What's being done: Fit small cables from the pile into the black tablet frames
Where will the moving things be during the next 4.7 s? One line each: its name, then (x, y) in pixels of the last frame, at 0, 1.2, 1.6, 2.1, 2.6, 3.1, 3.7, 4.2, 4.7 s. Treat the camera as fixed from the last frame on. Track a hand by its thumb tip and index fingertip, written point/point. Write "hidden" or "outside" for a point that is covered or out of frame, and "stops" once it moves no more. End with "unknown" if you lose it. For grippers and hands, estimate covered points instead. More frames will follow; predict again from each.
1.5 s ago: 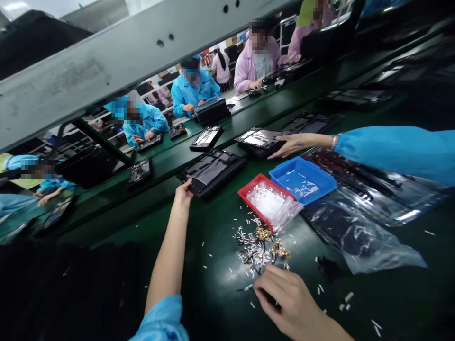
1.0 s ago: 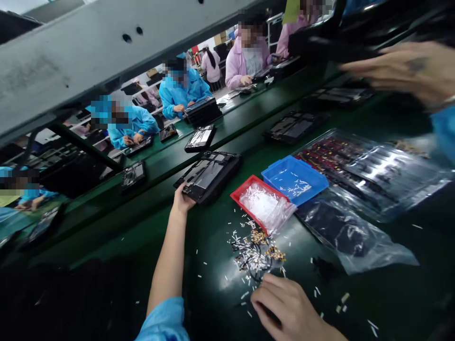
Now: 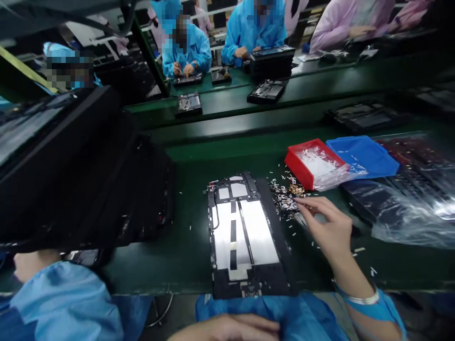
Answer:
small black cable: (293, 200) (227, 194) (229, 195) (233, 194) (193, 217) (194, 220) (201, 217) (205, 212) (204, 211)
left hand: outside/(281, 336) (241, 199)/(244, 192) (242, 202)/(247, 184) (242, 202)/(245, 180) (187, 237)/(190, 223) (202, 249)/(209, 234) (199, 242)/(210, 233) (214, 250)/(219, 229) (217, 247)/(221, 228)
right hand: (298, 203)/(294, 202) (298, 165)/(295, 163) (241, 200)/(236, 202) (260, 194)/(253, 190) (210, 214)/(212, 209) (211, 212)/(213, 211) (216, 208)/(219, 209) (218, 207)/(219, 208) (220, 202)/(217, 198)

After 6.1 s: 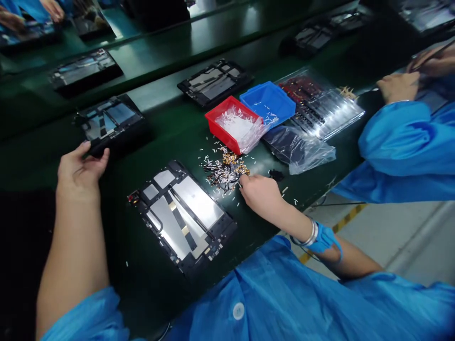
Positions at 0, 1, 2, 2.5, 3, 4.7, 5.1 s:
black tablet frame: (215, 83) (215, 83) (215, 83) (215, 83) (215, 83) hidden (179, 225)
small black cable: (240, 182) (251, 175) (201, 179) (200, 179) (190, 177) (230, 140) (228, 146)
right hand: (246, 187)/(245, 186) (264, 184)/(270, 185) (208, 175)/(204, 181) (224, 147)/(222, 149) (194, 179)/(192, 183) (236, 141)/(224, 145) (231, 141)/(230, 143)

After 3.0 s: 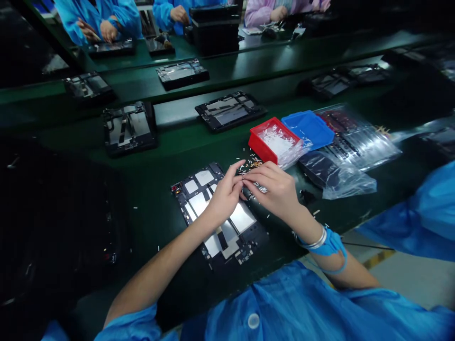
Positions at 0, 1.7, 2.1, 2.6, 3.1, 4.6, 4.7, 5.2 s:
black tablet frame: (231, 110) hidden (215, 221) stops
small black cable: (242, 178) (290, 153) (282, 158) (184, 222) (175, 220) (179, 210) stops
right hand: (245, 181)/(239, 184) (291, 155)/(278, 157) (282, 155)/(281, 156) (188, 217)/(185, 203) (177, 213)/(180, 208) (185, 204)/(185, 205) (183, 202)/(183, 203) (183, 198)/(183, 200)

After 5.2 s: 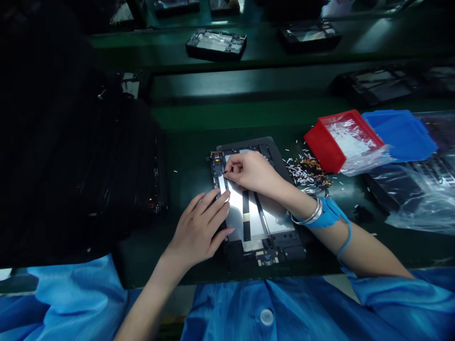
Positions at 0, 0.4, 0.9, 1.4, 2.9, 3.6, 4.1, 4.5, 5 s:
black tablet frame: (255, 206) (255, 206) (248, 198) (210, 92) stops
small black cable: (225, 183) (229, 188) (211, 167) (203, 82) (203, 82) (203, 82) (203, 82) hidden hidden
left hand: (231, 225)/(232, 205) (217, 211)/(214, 187) (222, 217)/(203, 194) (227, 92)/(229, 103) (321, 213)/(318, 189) (320, 211)/(315, 187) (318, 210)/(315, 187) (313, 200)/(317, 187) (321, 215)/(326, 211)
right hand: (227, 174)/(227, 176) (281, 174)/(279, 167) (322, 205)/(291, 183) (309, 234)/(298, 218) (355, 211)/(354, 211) (349, 222)/(344, 221) (347, 223)/(345, 223) (353, 229)/(348, 234) (357, 225)/(349, 229)

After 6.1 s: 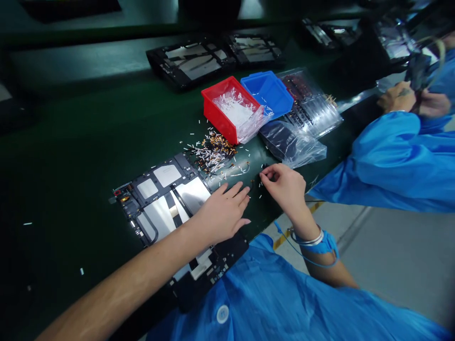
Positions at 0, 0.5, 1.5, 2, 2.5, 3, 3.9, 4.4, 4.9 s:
right hand: (262, 174)/(263, 177) (262, 177)/(260, 180) (262, 186)/(249, 181) (271, 180)/(268, 180) (271, 180)/(271, 184) (264, 179)/(263, 182) (258, 165)/(245, 166) (245, 176)/(245, 177) (252, 164)/(251, 171)

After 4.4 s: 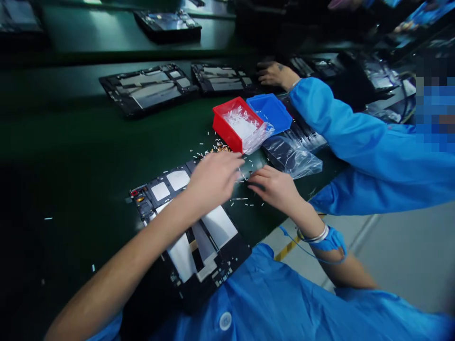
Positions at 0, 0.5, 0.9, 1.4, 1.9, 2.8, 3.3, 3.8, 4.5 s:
black tablet frame: (149, 87) (149, 87) (144, 84) (142, 123) (189, 249) stops
small black cable: hidden (247, 175) (255, 154) (256, 157) (258, 160) (197, 175) (190, 170) (180, 173) (179, 173)
left hand: (237, 172)/(244, 164) (98, 95)/(85, 92) (88, 71)/(104, 86) (123, 150)/(135, 148) outside/(270, 324) (202, 187)/(207, 178) (183, 176)/(181, 152) (177, 178)/(171, 141) (176, 173)/(175, 145)
right hand: (249, 184)/(249, 186) (256, 173)/(255, 180) (258, 157)/(257, 159) (261, 158)/(258, 161) (263, 158)/(260, 160) (204, 180)/(194, 184) (199, 160)/(193, 163) (219, 130)/(215, 136) (254, 113)/(250, 103)

